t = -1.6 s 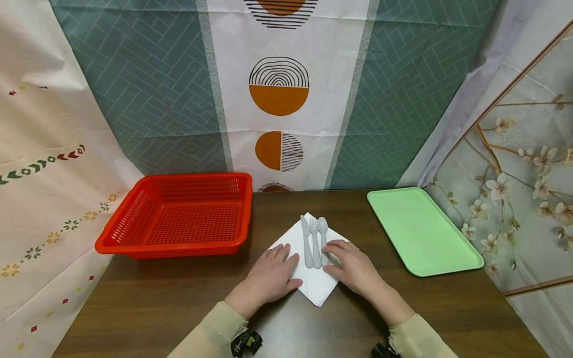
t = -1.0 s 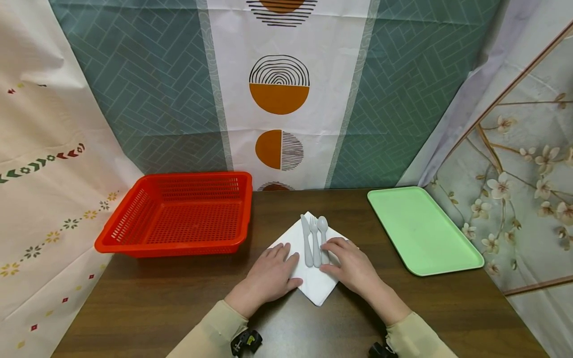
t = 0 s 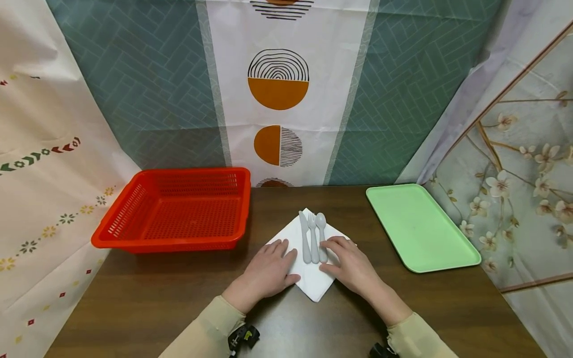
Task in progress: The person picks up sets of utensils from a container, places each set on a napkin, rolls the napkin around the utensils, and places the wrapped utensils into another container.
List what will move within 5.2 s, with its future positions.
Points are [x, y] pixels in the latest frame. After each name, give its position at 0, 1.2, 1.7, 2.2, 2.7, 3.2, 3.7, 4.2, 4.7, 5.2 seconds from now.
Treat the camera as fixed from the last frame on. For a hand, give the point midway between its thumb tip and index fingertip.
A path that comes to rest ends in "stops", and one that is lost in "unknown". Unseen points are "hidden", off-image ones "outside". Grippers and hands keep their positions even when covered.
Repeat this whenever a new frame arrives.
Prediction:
white paper napkin: [311, 255] [312, 254] [312, 255] [312, 253] [313, 250] [313, 244] stops
set of gray plastic utensils: [313, 237] [333, 229] stops
right hand: [319, 257] [330, 279] [329, 280] [327, 276] [331, 270] [328, 265] [330, 258] [328, 251] stops

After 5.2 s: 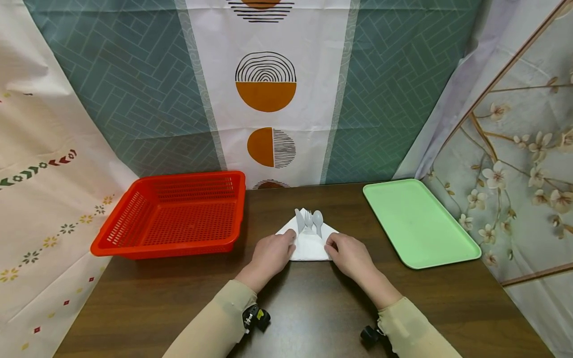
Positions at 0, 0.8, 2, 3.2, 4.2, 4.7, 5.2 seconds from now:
left hand: [291, 244] [289, 245] [290, 244] [300, 261] [308, 261] stops
right hand: [326, 250] [316, 248] [314, 250] [314, 251] [317, 249] [319, 249] [322, 248]

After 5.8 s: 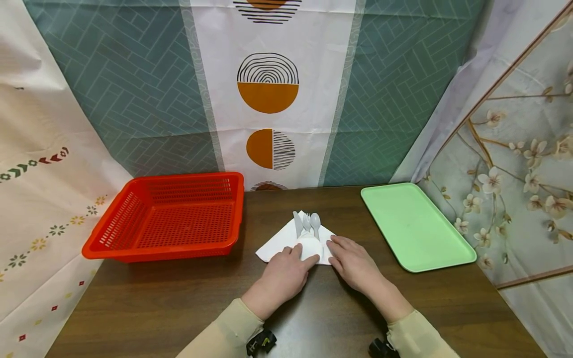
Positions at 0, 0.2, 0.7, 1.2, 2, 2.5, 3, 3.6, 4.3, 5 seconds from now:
right hand: [327, 252] [330, 251] [336, 249] [336, 256] [333, 256] [333, 261] [328, 257] [316, 255] [315, 255] [313, 258]

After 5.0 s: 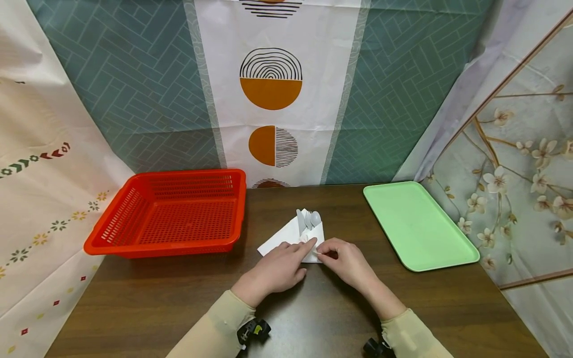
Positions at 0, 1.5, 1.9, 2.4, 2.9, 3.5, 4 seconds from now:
right hand: [315, 257] [314, 255] [312, 256] [312, 249] [315, 244] [314, 243] [312, 252]

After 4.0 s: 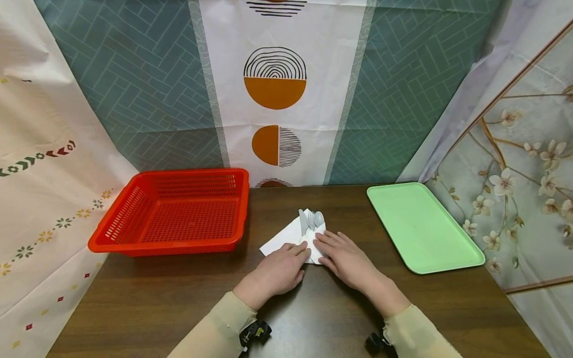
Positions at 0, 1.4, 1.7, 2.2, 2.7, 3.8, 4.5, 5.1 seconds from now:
left hand: [304, 262] [299, 266] [292, 264] [276, 251] [276, 249] [279, 243] [287, 245] [296, 253]

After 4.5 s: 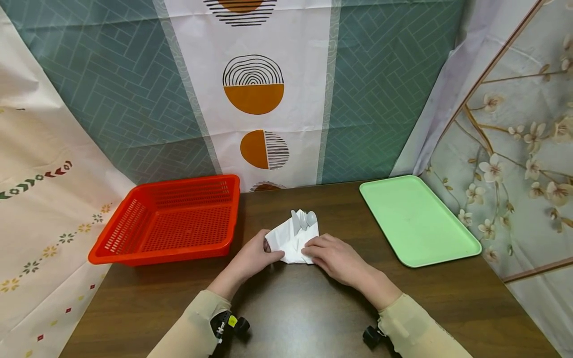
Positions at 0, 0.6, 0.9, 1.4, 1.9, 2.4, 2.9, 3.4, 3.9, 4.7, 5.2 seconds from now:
white paper napkin: [295, 241] [300, 240] [303, 239] stops
left hand: [277, 246] [286, 254] [291, 254] [296, 254] [297, 255] [300, 254] [303, 255] [304, 260] [302, 270] [301, 279] [303, 266]
right hand: [305, 257] [303, 257] [303, 257] [306, 258] [313, 257] [314, 260] [315, 267] [325, 261] [316, 264] stops

